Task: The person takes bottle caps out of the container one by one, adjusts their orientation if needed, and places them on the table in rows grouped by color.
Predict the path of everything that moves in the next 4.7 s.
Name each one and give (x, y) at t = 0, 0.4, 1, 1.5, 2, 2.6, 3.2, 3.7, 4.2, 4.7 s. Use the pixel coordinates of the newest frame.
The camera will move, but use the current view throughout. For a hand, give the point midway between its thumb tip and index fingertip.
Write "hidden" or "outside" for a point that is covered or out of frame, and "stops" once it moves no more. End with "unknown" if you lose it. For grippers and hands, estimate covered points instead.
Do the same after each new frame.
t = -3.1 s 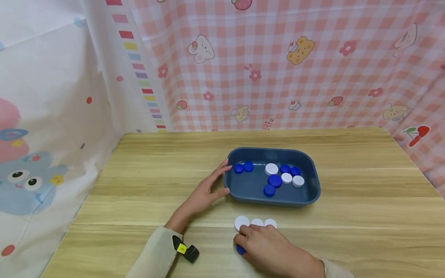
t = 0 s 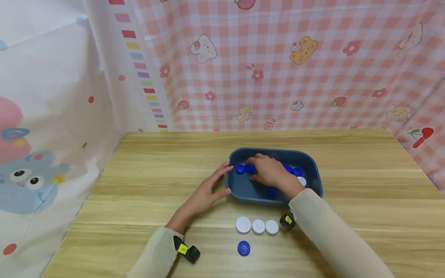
blue bottle cap: (250, 168) (251, 172) (251, 173) (258, 181) (261, 210) (260, 243) (258, 249) stops
right hand: (245, 169) (246, 171) (245, 171) (252, 181) (256, 211) (255, 241) (253, 246) (251, 246) (249, 247) (247, 224)

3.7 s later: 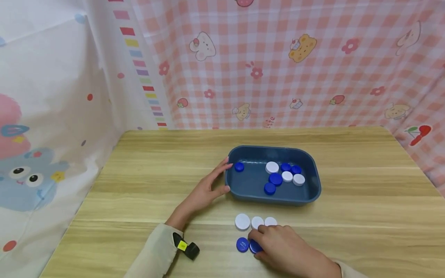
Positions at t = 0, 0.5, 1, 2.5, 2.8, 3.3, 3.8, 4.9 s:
blue bottle cap: (239, 166) (239, 166) (239, 166) (239, 166) (239, 166) (240, 168) (240, 172) (248, 168)
right hand: (250, 243) (248, 244) (246, 221) (238, 168) (237, 166) (237, 167) (235, 171) (242, 168)

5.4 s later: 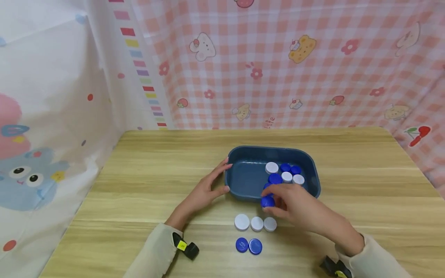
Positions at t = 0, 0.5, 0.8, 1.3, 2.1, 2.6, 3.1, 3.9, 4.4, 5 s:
blue bottle cap: (268, 202) (272, 239) (273, 244) (270, 247) stops
blue bottle cap: (268, 187) (268, 187) (268, 187) (268, 187) (268, 187) (268, 187) (268, 187) (269, 188) (270, 188) (278, 190)
right hand: (260, 202) (263, 236) (263, 243) (260, 246) (260, 241) (272, 209) (267, 183) (262, 186) (262, 187) (270, 190)

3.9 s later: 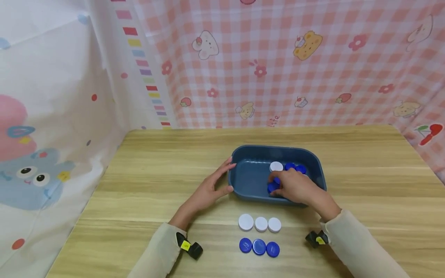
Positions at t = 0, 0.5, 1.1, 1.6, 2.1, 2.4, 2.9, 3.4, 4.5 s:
blue bottle cap: (273, 188) (274, 188) (282, 190) (290, 231) (291, 247) (290, 249) (287, 249) stops
right hand: (266, 186) (266, 187) (274, 190) (280, 229) (282, 248) (279, 249) (275, 250) (280, 231) (276, 164)

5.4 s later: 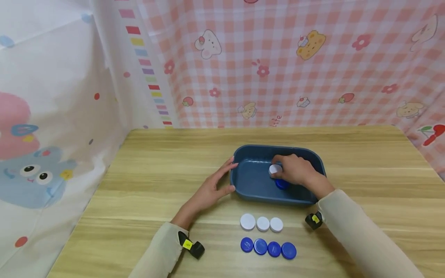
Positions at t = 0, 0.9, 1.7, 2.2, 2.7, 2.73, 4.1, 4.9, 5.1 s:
large white bottle cap: (275, 170) (276, 170) (294, 206) (296, 221) (294, 227) stops
right hand: (268, 168) (270, 169) (285, 204) (287, 218) (285, 224) (285, 224) (285, 221) (280, 182) (277, 180)

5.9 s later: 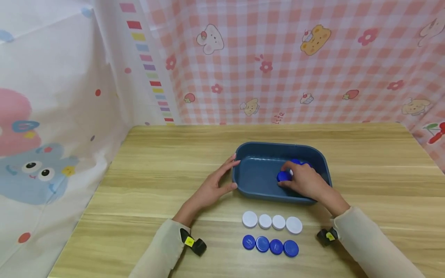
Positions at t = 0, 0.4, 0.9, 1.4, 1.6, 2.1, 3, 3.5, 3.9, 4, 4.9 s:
large blue bottle cap: (284, 177) (284, 177) (283, 179) (291, 176) (296, 180) (308, 201) (311, 245) (309, 248) stops
right hand: (277, 175) (277, 176) (276, 177) (283, 176) (287, 180) (297, 200) (297, 243) (297, 246) stops

